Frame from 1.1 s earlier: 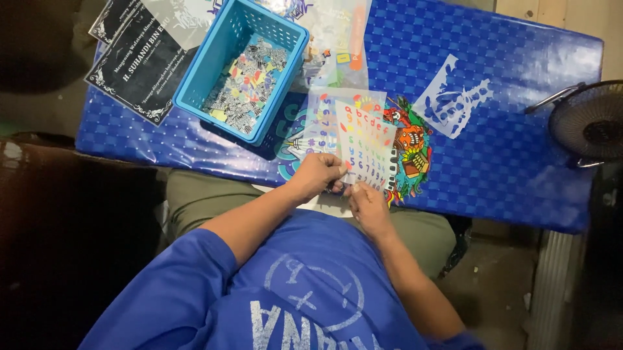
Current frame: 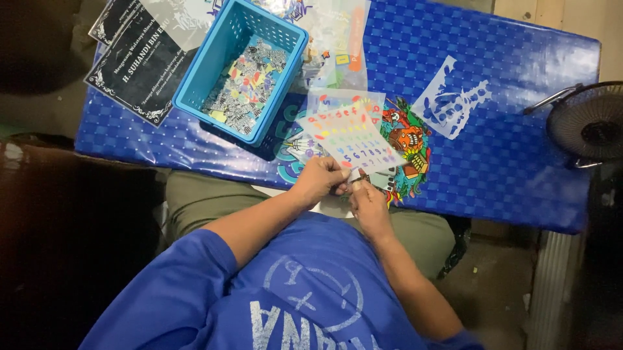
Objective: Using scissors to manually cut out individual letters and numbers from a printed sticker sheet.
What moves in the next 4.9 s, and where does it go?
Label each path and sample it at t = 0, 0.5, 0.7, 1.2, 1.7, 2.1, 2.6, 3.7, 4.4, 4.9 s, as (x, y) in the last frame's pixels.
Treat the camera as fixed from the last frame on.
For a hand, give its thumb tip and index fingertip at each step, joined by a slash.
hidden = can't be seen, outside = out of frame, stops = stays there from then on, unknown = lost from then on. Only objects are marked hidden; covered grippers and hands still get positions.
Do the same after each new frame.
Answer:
translucent sticker sheet with colorful letters and numbers: (351, 138) (348, 143) (348, 143) (338, 137) (335, 137) (333, 139) (337, 138) (332, 136) (339, 142) (336, 149)
small red-handled scissors: (361, 181) (363, 181) (363, 182) (362, 181) (363, 181) (364, 179) (365, 178) (371, 180) (378, 177) (353, 184)
left hand: (349, 172)/(345, 175) (351, 164)/(345, 175) (349, 162)/(340, 172) (349, 168)/(340, 178) (349, 168)/(343, 178) (352, 167)/(349, 177) (354, 167)/(352, 178) (346, 169)/(343, 166) (338, 184)/(340, 179) (340, 179)/(339, 172)
right hand: (356, 184)/(348, 197) (358, 186)/(348, 194) (357, 188)/(346, 197) (357, 188)/(346, 196) (358, 187)/(347, 194) (359, 183)/(349, 194) (361, 179)/(353, 197) (377, 175)/(361, 178) (384, 178)/(369, 179) (356, 185)/(346, 199)

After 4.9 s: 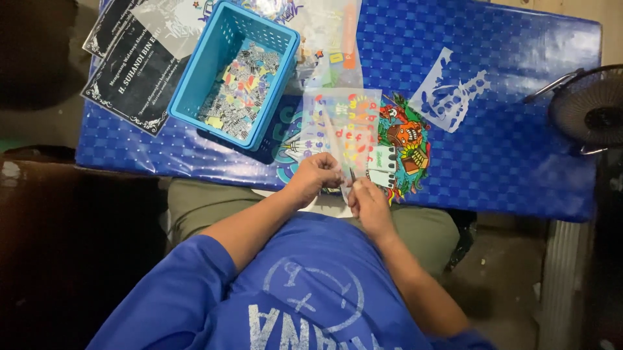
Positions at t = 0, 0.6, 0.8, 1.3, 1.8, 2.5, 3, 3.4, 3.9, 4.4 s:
translucent sticker sheet with colorful letters and numbers: (334, 148) (358, 145) (373, 154) (368, 171) (348, 133) stops
small red-handled scissors: (353, 182) (343, 184) (342, 185) (335, 191) hidden hidden (348, 165) (348, 175) (347, 175) (350, 182)
left hand: (341, 177)/(339, 171) (337, 167)/(339, 169) (333, 161)/(333, 167) (329, 166)/(327, 169) (228, 176)/(218, 161) (166, 235)/(167, 232) (175, 215)/(175, 218) (166, 235)/(170, 233) (169, 247)/(170, 248) (135, 206)/(132, 206)
right hand: (357, 183)/(347, 198) (342, 186)/(338, 182) (331, 191)/(337, 180) (324, 199)/(332, 186) (345, 184)/(343, 172) (345, 182)/(342, 170) (346, 181)/(343, 168) (344, 180)/(341, 168) (346, 180)/(344, 169) (347, 183)/(345, 171)

